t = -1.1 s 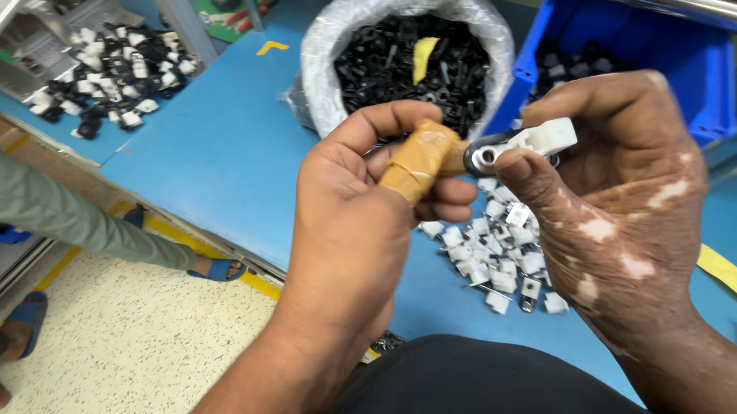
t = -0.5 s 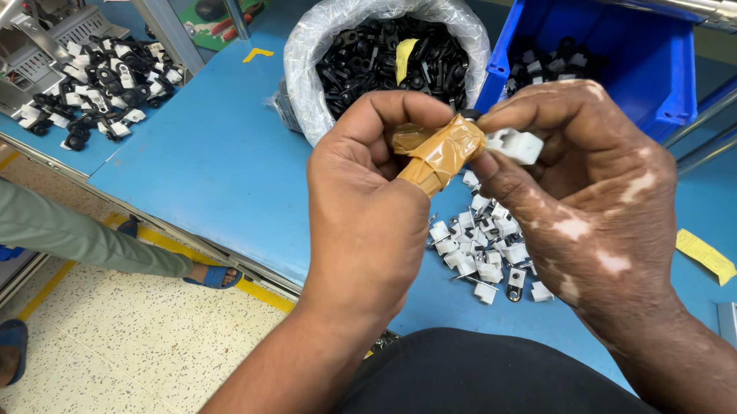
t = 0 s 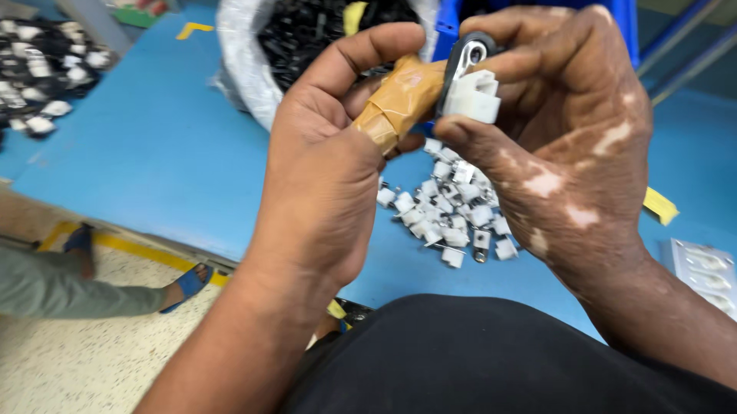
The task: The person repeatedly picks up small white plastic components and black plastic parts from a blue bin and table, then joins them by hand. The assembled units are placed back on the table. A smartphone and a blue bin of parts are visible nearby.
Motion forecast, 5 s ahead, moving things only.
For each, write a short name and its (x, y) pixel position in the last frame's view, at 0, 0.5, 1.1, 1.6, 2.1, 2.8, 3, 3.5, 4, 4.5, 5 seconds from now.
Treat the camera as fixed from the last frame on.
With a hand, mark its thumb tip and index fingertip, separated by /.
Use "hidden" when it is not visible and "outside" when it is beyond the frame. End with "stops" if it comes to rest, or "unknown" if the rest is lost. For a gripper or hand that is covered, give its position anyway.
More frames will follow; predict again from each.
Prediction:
white plastic connector with metal tab: (472, 95) (592, 124) hidden hidden hidden hidden hidden hidden hidden hidden hidden
black oval plastic part: (463, 63) (606, 94) hidden hidden hidden hidden hidden hidden hidden hidden hidden
white plastic connector with metal tab: (506, 248) (506, 248) (506, 248) (506, 248) (665, 258) outside outside outside outside outside outside
black oval plastic part: hidden hidden hidden (419, 54) (562, 128) outside outside outside outside outside outside
left hand: (438, 87)/(427, 32) (510, 113)/(522, 82) (349, 94)/(354, 72) (404, 86)/(410, 53) (667, 275)/(698, 236) outside outside outside outside outside outside
right hand: (442, 139)/(500, 75) (530, 163)/(638, 82) (586, 121)/(625, 69) (523, 257)/(534, 229) (701, 273)/(682, 251) outside outside outside outside outside outside

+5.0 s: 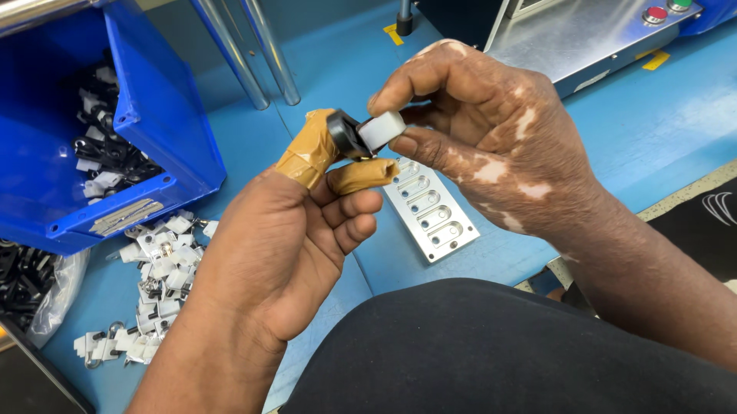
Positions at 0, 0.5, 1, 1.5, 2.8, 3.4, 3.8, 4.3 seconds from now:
white plastic connector with metal tab: (381, 130) (376, 114) (380, 102) (409, 95) (383, 90) (358, 120) (258, 152) hidden
black oval plastic part: (347, 136) (380, 152) (349, 125) (362, 131) (319, 67) (311, 109) (203, 205) hidden
left hand: (320, 148)/(355, 147) (350, 154)/(345, 112) (311, 177)/(316, 120) (342, 138)/(322, 81) (301, 141)/(271, 85) (282, 151)/(270, 78) (147, 196)/(201, 179) outside
right hand: (398, 148)/(387, 108) (375, 131)/(369, 98) (370, 150)/(392, 91) (364, 147)/(400, 76) (333, 146)/(345, 84) (317, 181)/(353, 103) (220, 213)/(228, 161) (45, 202)/(87, 171)

